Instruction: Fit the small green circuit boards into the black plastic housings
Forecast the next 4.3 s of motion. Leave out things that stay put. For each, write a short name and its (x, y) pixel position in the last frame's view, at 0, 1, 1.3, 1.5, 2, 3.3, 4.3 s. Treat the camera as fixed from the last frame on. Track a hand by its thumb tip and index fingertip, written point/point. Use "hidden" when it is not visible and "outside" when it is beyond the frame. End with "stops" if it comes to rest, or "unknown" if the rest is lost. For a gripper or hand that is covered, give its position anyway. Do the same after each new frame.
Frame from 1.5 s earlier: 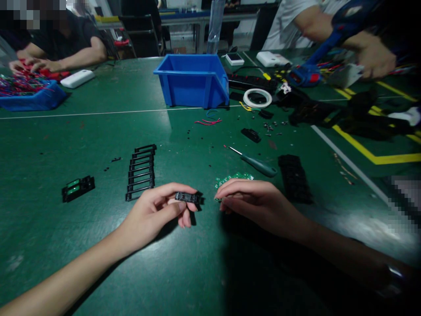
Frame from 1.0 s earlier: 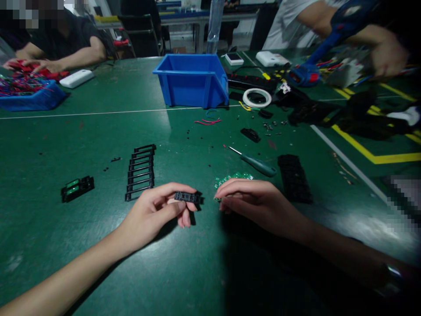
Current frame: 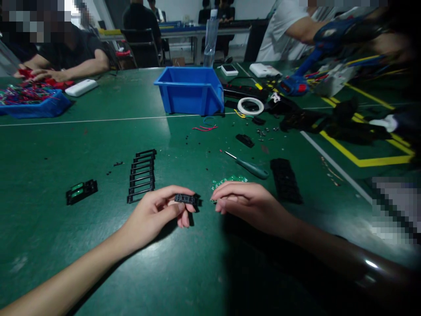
left hand: (187, 202)/(195, 195) (186, 204)/(197, 195) (186, 204)/(197, 195) (186, 204)/(197, 196) (185, 203)/(197, 196) (187, 202)/(196, 194) (183, 193)/(195, 199)

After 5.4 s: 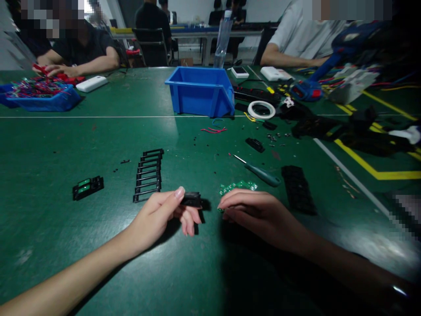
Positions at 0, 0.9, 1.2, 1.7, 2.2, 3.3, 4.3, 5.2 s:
black plastic housing: (190, 199) (197, 205) (198, 205) (197, 203) (197, 202) (193, 204) stops
left hand: (184, 190)/(202, 215) (192, 198)/(201, 220) (197, 202)/(205, 207) (200, 208)/(207, 199) (200, 209)/(206, 198) (199, 211)/(203, 203) stops

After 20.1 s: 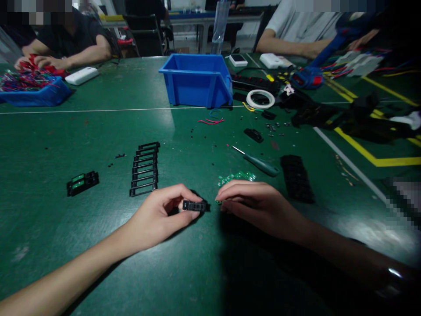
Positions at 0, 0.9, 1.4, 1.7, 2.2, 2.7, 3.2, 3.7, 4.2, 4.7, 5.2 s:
black plastic housing: (194, 206) (197, 200) (198, 200) (199, 201) (198, 197) (202, 201) (202, 201) (204, 204) (207, 208) (204, 209) (202, 208)
left hand: (200, 213)/(201, 206) (195, 196)/(195, 218) (192, 195)/(197, 223) (191, 196)/(197, 224) (189, 194)/(199, 221) (192, 198)/(199, 223) (193, 200)/(199, 225) (194, 202)/(203, 221) (199, 209)/(208, 210) (199, 211)/(206, 201) (200, 213)/(206, 203)

